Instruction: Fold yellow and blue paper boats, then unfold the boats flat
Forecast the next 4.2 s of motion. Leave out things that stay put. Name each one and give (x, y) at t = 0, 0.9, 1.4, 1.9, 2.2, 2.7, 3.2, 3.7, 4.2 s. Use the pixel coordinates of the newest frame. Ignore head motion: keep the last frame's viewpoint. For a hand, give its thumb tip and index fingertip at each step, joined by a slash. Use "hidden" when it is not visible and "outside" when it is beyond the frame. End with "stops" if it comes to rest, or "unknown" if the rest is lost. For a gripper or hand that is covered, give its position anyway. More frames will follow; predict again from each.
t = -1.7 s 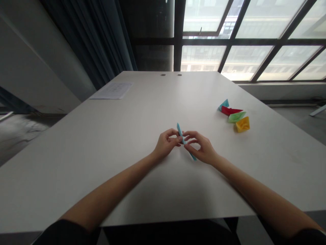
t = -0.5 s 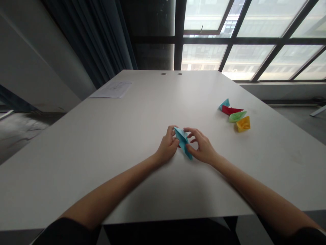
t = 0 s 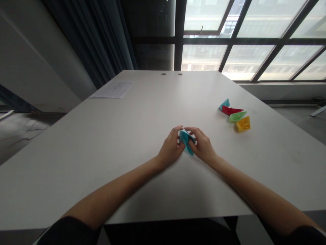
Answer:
light blue origami paper: (186, 140) (190, 138) (191, 138) (193, 140) (192, 138) (185, 138) (188, 137) (193, 138) (187, 133)
left hand: (182, 143)/(184, 129) (182, 140)/(188, 131) (179, 140)/(188, 131) (181, 142)/(190, 134) (179, 142)/(189, 132) (177, 137)/(184, 131) (186, 141)/(188, 133) (191, 145)/(186, 131) (185, 135)/(181, 128)
right hand: (191, 139)/(185, 130) (191, 136)/(191, 129) (193, 135)/(192, 128) (194, 136)/(192, 128) (192, 135)/(193, 127) (192, 135)/(192, 125) (194, 133)/(192, 126) (198, 128)/(196, 128) (196, 130)/(195, 131)

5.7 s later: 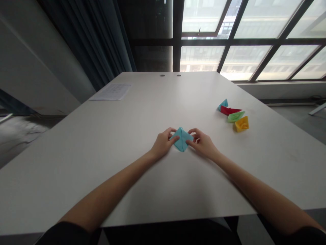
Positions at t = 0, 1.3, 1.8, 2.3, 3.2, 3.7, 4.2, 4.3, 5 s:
left hand: (180, 136)/(178, 133) (184, 150)/(182, 134) unknown
right hand: (188, 141)/(188, 136) (184, 146)/(181, 140) (190, 147)/(189, 147) (189, 142)/(189, 141) (189, 142)/(186, 138) (188, 143)/(187, 142) (190, 144)/(185, 144) (189, 146)/(184, 145) (186, 147)/(183, 147)

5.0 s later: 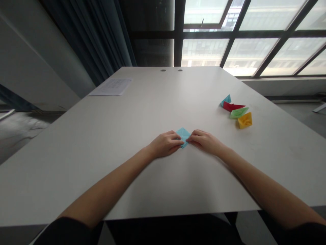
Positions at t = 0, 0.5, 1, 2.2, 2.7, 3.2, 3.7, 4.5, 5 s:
light blue origami paper: (183, 137) (182, 137) (181, 137) (182, 136) (184, 135) (186, 135) stops
left hand: (180, 147)/(184, 145) (181, 151)/(183, 149) (183, 158)/(184, 148) (181, 153)/(183, 144) (175, 134)/(178, 134) (181, 138)/(181, 138) (182, 135)/(186, 136) (191, 153)/(191, 139) (189, 154)/(183, 138)
right hand: (190, 142)/(187, 142) (190, 144)/(186, 144) (196, 143)/(189, 140) (189, 138)/(189, 135) (194, 136)/(190, 136) (194, 138)/(191, 138) (195, 135)/(192, 133) (196, 137)/(195, 133) (197, 138)/(197, 135)

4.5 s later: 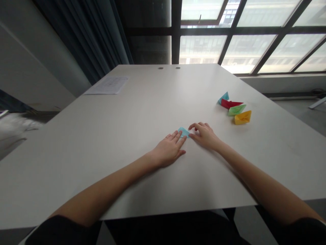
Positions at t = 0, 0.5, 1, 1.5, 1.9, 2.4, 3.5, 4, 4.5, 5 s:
light blue origami paper: (184, 133) (182, 134) (183, 134) (183, 128) (184, 131) (184, 131) (180, 129) (181, 127) (185, 131) (183, 130)
left hand: (185, 151)/(186, 136) (182, 152)/(177, 135) (180, 139)/(176, 139) (178, 136)/(183, 126) (185, 135)/(187, 125) (184, 136)/(185, 126) (174, 125)/(178, 126) (181, 133)/(174, 122) (185, 141)/(183, 137) (181, 131)/(180, 135)
right hand: (190, 134)/(190, 130) (191, 136)/(191, 132) (193, 128)/(193, 128) (185, 132)/(181, 127) (187, 129)/(183, 122) (186, 133)/(182, 123) (186, 125)/(184, 124) (184, 130)/(185, 123) (186, 128)/(188, 130) (186, 128)/(185, 126)

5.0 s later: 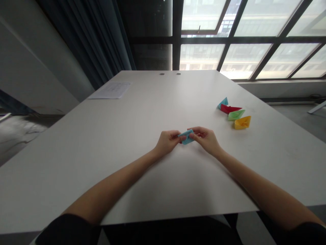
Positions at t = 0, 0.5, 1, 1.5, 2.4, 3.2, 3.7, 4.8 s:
left hand: (186, 137)/(184, 141) (185, 135)/(185, 135) (184, 134)/(184, 134) (183, 137)/(183, 135) (184, 137)/(184, 135) (188, 142)/(189, 131) (188, 138)/(191, 128) (188, 134)/(190, 127)

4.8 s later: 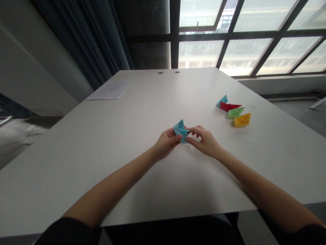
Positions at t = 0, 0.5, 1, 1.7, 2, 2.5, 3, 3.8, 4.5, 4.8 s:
light blue origami paper: (181, 131) (183, 131) (190, 133) (188, 132) (187, 133) (191, 134) (189, 134) (187, 138) (186, 140) (186, 141)
left hand: (182, 136)/(185, 128) (181, 133)/(187, 128) (189, 136)/(194, 129) (190, 139)/(193, 129) (192, 141)/(194, 130) (189, 136)/(194, 128) (189, 138)/(191, 131) (188, 137)/(186, 131) (187, 141)/(186, 141) (186, 139)/(185, 139)
right hand: (186, 139)/(184, 135) (191, 140)/(189, 132) (193, 137)/(192, 130) (190, 138)/(189, 134) (191, 139)/(188, 136) (192, 136)/(192, 133) (190, 136)/(187, 136) (191, 133)/(192, 126) (190, 135)/(189, 136) (191, 133)/(190, 135)

